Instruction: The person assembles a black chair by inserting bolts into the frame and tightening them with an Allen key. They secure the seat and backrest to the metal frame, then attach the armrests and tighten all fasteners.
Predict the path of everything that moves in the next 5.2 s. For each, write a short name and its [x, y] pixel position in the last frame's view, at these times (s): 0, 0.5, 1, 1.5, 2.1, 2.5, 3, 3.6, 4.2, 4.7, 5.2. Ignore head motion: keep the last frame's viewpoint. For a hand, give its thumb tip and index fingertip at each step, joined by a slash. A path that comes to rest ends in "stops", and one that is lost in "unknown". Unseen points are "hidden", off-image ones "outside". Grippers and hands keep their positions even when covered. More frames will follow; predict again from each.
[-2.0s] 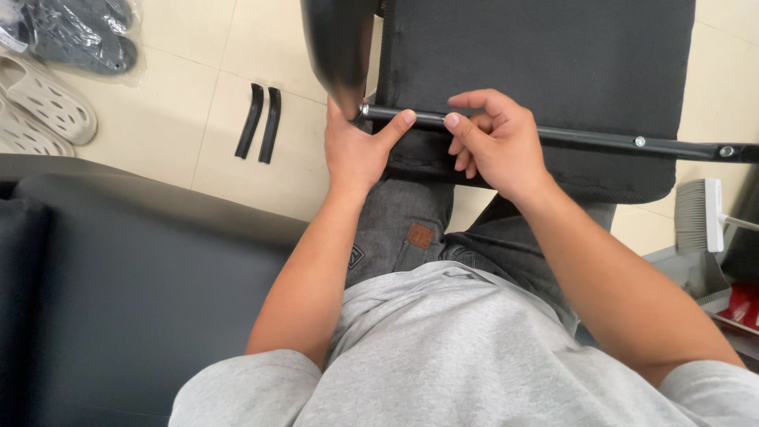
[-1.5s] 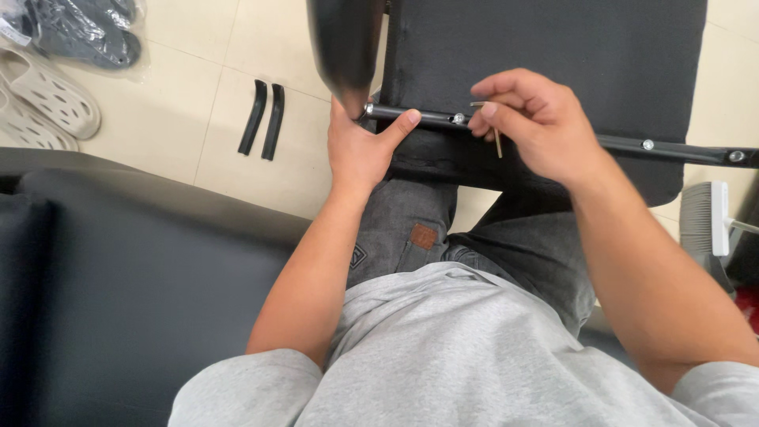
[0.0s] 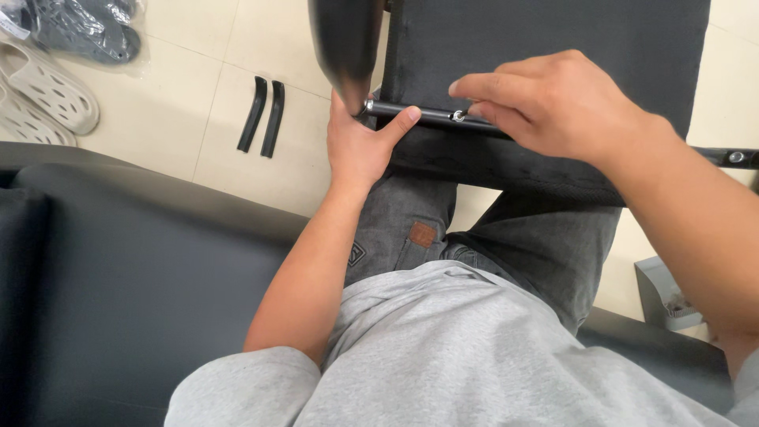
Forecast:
L-shaped metal Allen key: [470, 110] [471, 101] [468, 100] [477, 97] [475, 92] [478, 89] [479, 82] [480, 83] [485, 84] [484, 84] [475, 92]
left hand: [421, 111]/[365, 76] [419, 110]/[365, 80] [418, 108]/[367, 89] [419, 109]/[369, 93] [417, 106]/[367, 94] [431, 149]/[373, 124] [430, 135]/[374, 113] [430, 132]/[374, 116] [419, 130]/[337, 91] stops
right hand: [479, 116]/[469, 94] [489, 104]/[486, 88] [481, 94]/[478, 87] [490, 115]/[478, 89] [471, 97]/[484, 106] [471, 98]/[490, 110] [471, 89]/[481, 87] [476, 98]/[462, 67] [483, 97]/[471, 67] [484, 96]/[478, 64] [477, 81]/[512, 95]

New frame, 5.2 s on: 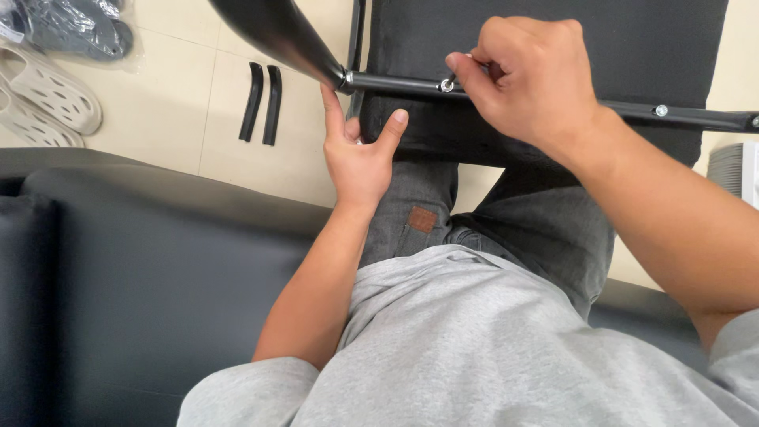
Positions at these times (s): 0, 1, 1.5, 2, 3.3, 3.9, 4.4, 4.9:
L-shaped metal Allen key: [457, 74] [476, 59] [491, 62] [454, 83] [491, 108] [455, 81] stops
right hand: [458, 62]/[495, 75] [473, 66]/[476, 46] [499, 74]/[494, 55] [470, 86]/[461, 78] [469, 86]/[461, 78] [471, 84]/[466, 71] [468, 81]/[462, 70] [473, 87]/[460, 77]

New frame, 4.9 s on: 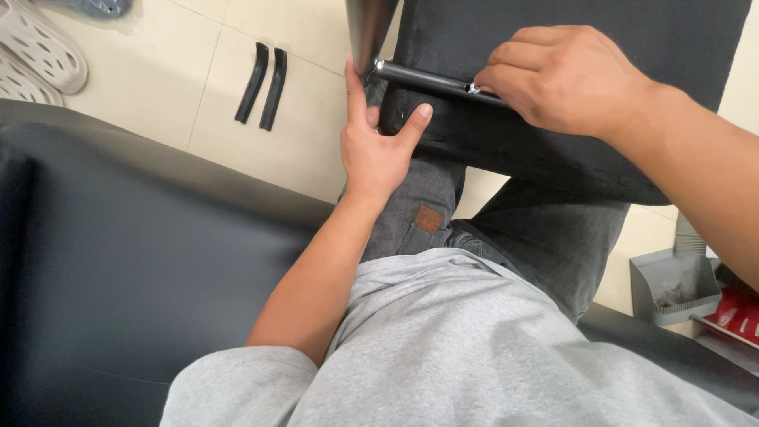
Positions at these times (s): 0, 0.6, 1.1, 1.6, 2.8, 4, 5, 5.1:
L-shaped metal Allen key: [479, 87] [480, 84] [487, 87] hidden [452, 38] hidden hidden hidden
black chair seat with metal leg frame: [560, 76] [561, 76] [563, 72] [565, 71] [578, 81] [569, 70] stops
right hand: [501, 92]/[490, 80] [482, 88]/[519, 100] [523, 147]/[491, 81] [520, 110]/[511, 96] [451, 47]/[458, 25] [482, 90]/[521, 125] [494, 143]/[489, 95] [460, 133]/[477, 104]

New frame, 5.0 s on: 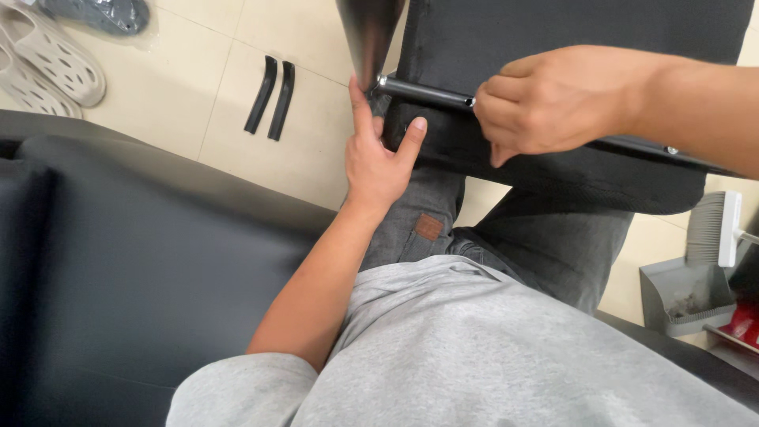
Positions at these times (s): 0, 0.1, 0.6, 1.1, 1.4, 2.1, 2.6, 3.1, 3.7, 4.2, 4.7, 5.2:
L-shaped metal Allen key: hidden hidden [496, 75] [486, 94] [490, 95] [481, 130] [455, 132] [495, 101] [487, 102] [488, 97] [487, 100] [471, 77]
black chair seat with metal leg frame: [567, 88] [568, 86] [565, 88] [563, 82] [566, 81] [566, 85] [575, 77] [571, 69] [577, 67] [572, 71] [565, 74] [569, 80]
right hand: [493, 153]/[487, 106] [460, 143]/[477, 114] [498, 77]/[501, 44] [494, 102]/[533, 125] [492, 109]/[505, 94] [529, 116]/[506, 100] [472, 150]/[458, 122] [511, 95]/[499, 84] [503, 105]/[491, 92] [496, 100]/[509, 91] [488, 110]/[502, 112] [531, 118]/[499, 107]

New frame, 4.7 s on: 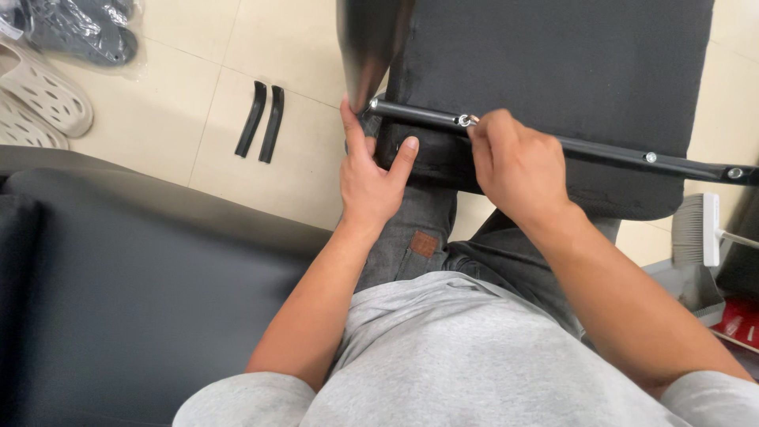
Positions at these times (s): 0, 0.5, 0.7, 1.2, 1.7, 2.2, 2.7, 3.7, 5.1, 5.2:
L-shaped metal Allen key: [472, 120] [456, 99] [450, 90] [434, 70] [459, 99] [475, 104] [516, 111] [598, 125] [626, 170] [628, 169]
left hand: [413, 141]/[335, 99] [414, 142]/[336, 97] [412, 142]/[337, 99] [409, 139]/[335, 97] [408, 139]/[336, 98] [410, 140]/[339, 101] [409, 140]/[332, 98] [405, 148]/[333, 106] [508, 148]/[471, 126] [508, 148]/[472, 125]
right hand: [473, 129]/[487, 131] [513, 137]/[483, 127] [488, 159]/[489, 142] [428, 85]/[437, 64] [465, 114]/[434, 82] [480, 120]/[503, 88] [458, 123]/[492, 142] [609, 124]/[610, 127] [651, 180]/[638, 165] [650, 181]/[638, 166]

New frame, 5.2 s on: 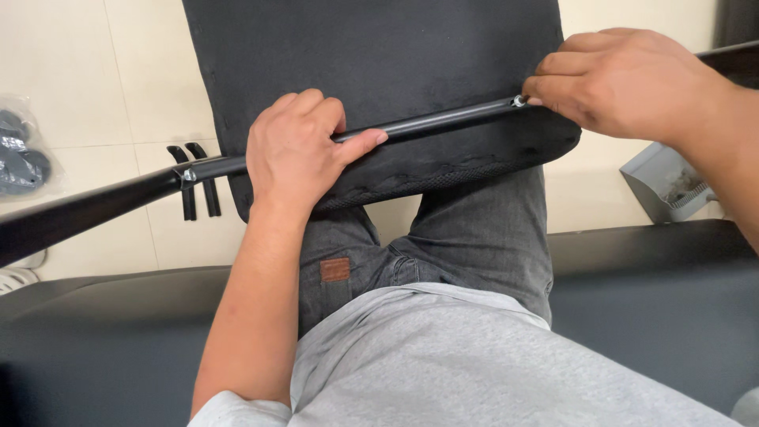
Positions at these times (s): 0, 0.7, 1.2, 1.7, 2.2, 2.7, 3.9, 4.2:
L-shaped metal Allen key: [525, 97] [520, 98] [521, 98] [523, 97] [514, 72] [506, 47] [521, 114] [487, 62]
left hand: [382, 141]/[331, 138] [382, 137]/[333, 136] [382, 139]/[331, 137] [479, 118]/[467, 108] [482, 116]/[466, 108] [458, 89]/[452, 58] [458, 61]/[458, 41] [430, 40]/[437, 22]
right hand: [554, 101]/[536, 88] [566, 100]/[527, 85] [515, 101]/[529, 101] [526, 139]/[525, 78] [520, 148]/[519, 107] [506, 78]/[508, 22] [516, 153]/[506, 126] [496, 84]/[496, 72]

